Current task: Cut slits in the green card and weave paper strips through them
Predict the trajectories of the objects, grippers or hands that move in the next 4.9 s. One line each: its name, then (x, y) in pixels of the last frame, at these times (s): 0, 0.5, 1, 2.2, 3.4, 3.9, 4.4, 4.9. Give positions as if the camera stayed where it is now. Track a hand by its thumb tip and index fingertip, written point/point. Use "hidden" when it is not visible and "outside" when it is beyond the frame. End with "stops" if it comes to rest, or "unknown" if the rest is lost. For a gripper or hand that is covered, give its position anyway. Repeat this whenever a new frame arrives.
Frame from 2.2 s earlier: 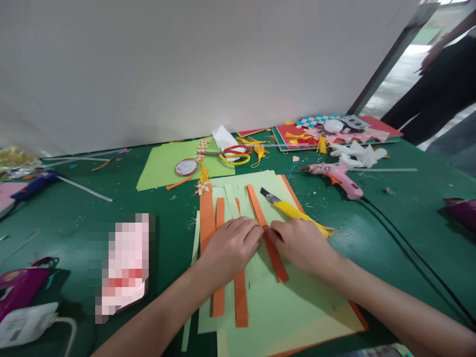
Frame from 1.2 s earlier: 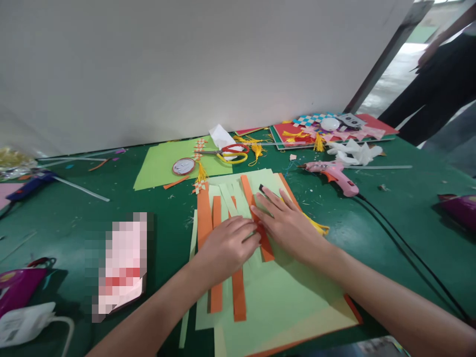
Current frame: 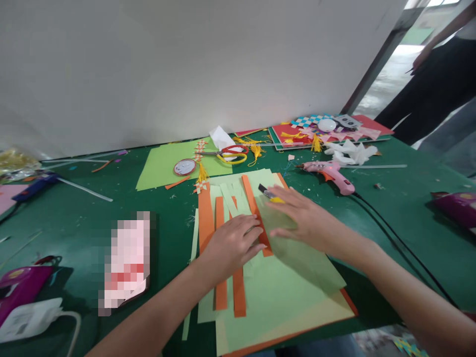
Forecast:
yellow utility knife: (283, 202) (296, 209) hidden (301, 287) (305, 284) (306, 281) (300, 268) (301, 267)
left hand: (265, 245)/(263, 232) (266, 247)/(263, 234) (267, 248)/(268, 239) (268, 248)/(267, 240) (265, 248)/(265, 247) stops
right hand: (272, 233)/(267, 206) (301, 215)/(285, 198) unknown

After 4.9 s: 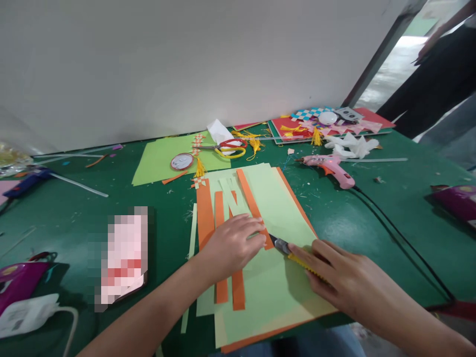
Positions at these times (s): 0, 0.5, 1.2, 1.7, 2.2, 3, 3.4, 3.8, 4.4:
yellow utility knife: (300, 261) (296, 252) (298, 256) (288, 237) (293, 251) (286, 234) (293, 250) (290, 243) (287, 236)
orange paper strip: (254, 207) (253, 207) (257, 212) (256, 211) (259, 221) (259, 222) (265, 238) (265, 238) (267, 242)
left hand: (262, 241)/(263, 241) (262, 240)/(266, 240) (270, 241)/(261, 219) (269, 241)/(262, 219) (273, 246)/(264, 227) (270, 245)/(262, 220) (274, 256)/(266, 234) (277, 258)/(262, 221) (279, 264)/(265, 222)
right hand: (311, 268)/(288, 249) (305, 258)/(286, 238) (306, 264)/(288, 243) (297, 243)/(280, 225) (303, 261)/(284, 241) (292, 238)/(277, 222) (304, 257)/(283, 237) (298, 249)/(281, 232) (293, 241)/(279, 224)

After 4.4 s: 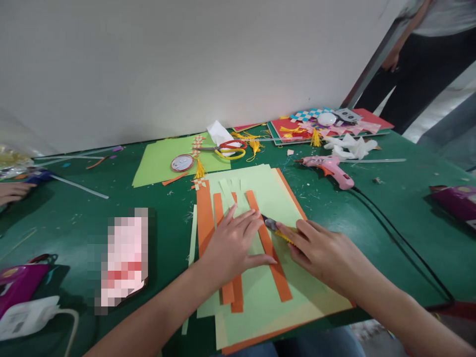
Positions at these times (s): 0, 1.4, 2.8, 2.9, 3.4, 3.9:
yellow utility knife: (287, 237) (279, 219) (291, 211) stops
orange paper strip: (267, 243) (270, 257) (251, 230) stops
orange paper strip: (222, 248) (222, 248) (231, 246) (233, 248) (230, 229) (250, 232)
left hand: (280, 266)/(265, 223) (273, 251)/(259, 223) (223, 208)/(225, 197) (225, 210)/(227, 198) (208, 189)/(207, 178) (239, 210)/(235, 195)
right hand: (293, 242)/(279, 225) (286, 222)/(271, 209) (258, 250)/(248, 227) (255, 248)/(246, 226) (256, 238)/(247, 228) (254, 242)/(265, 260)

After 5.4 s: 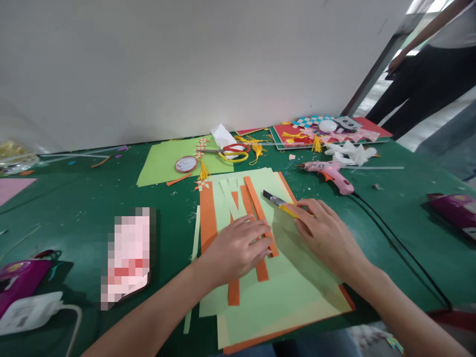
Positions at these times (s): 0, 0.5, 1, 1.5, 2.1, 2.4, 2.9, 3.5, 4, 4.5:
yellow utility knife: (292, 211) (325, 262) (326, 266) (313, 279) (314, 272) (304, 258) (301, 252) (307, 262) (299, 244) (297, 241)
orange paper strip: (260, 214) (260, 213) (260, 213) (261, 214) (261, 214) (260, 213) (261, 215) (265, 223) (264, 222) (267, 229)
left hand: (269, 248)/(271, 243) (270, 252)/(271, 243) (270, 252)/(271, 243) (270, 252)/(270, 245) (270, 252)/(270, 246) (269, 251)/(269, 245) (269, 253)/(269, 248) (278, 248)/(267, 223) (278, 249)/(267, 223) (280, 253)/(270, 228)
right hand: (301, 218)/(287, 207) (342, 273)/(311, 255) (339, 279)/(309, 263) (326, 295)/(301, 279) (327, 289)/(304, 273) (319, 272)/(295, 253) (313, 263)/(293, 245) (318, 275)/(294, 256) (311, 254)/(289, 236) (308, 248)/(288, 232)

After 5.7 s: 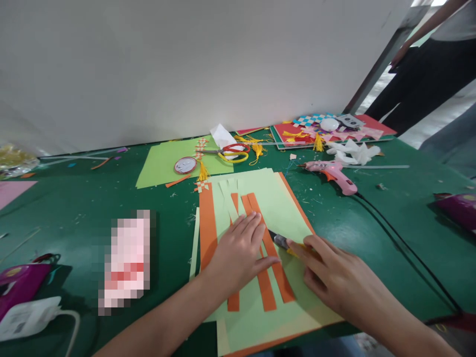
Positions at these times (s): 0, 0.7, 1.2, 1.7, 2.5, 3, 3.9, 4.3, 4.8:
yellow utility knife: (300, 252) (291, 230) (299, 253) (296, 255) (296, 256) (295, 252) (293, 236) (290, 226) (284, 217)
orange paper strip: (269, 246) (269, 245) (277, 270) stops
left hand: (282, 262)/(264, 225) (281, 261)/(265, 225) (287, 266)/(273, 243) (187, 212)/(175, 198) (198, 212)/(186, 192) (277, 249)/(265, 222) stops
right hand: (310, 263)/(288, 244) (297, 238)/(280, 222) (309, 264)/(288, 243) (311, 266)/(290, 247) (310, 266)/(290, 246) (309, 265)/(288, 246) (303, 245)/(285, 227) (296, 234)/(280, 218) (291, 224)/(276, 211)

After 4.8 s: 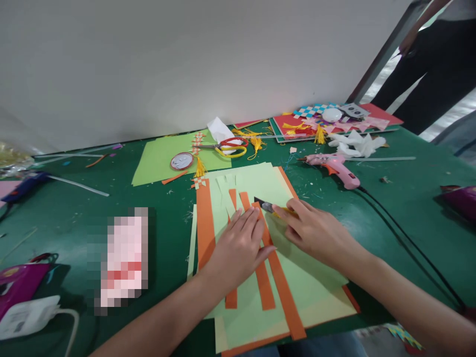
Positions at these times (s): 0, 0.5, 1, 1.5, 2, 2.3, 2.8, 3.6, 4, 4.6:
yellow utility knife: (283, 213) (297, 207) stops
orange paper strip: (275, 266) (276, 269) (277, 277) (239, 211) (228, 217) (228, 218) (232, 220) (233, 220) (234, 218) (233, 223)
left hand: (274, 247)/(263, 220) (263, 238)/(262, 222) (233, 212)/(239, 203) (235, 218)/(246, 220) (233, 207)/(238, 227) (234, 214)/(235, 237) (238, 212)/(238, 237) (246, 220)/(252, 215) (245, 214)/(250, 227) (246, 215)/(246, 234)
right hand: (290, 221)/(275, 207) (294, 318)/(277, 275) (300, 309)/(280, 300) (239, 182)/(249, 196) (234, 196)/(241, 217) (230, 207)/(232, 217) (230, 207)/(233, 216) (232, 208)/(240, 218) (234, 200)/(244, 215) (233, 199)/(255, 212)

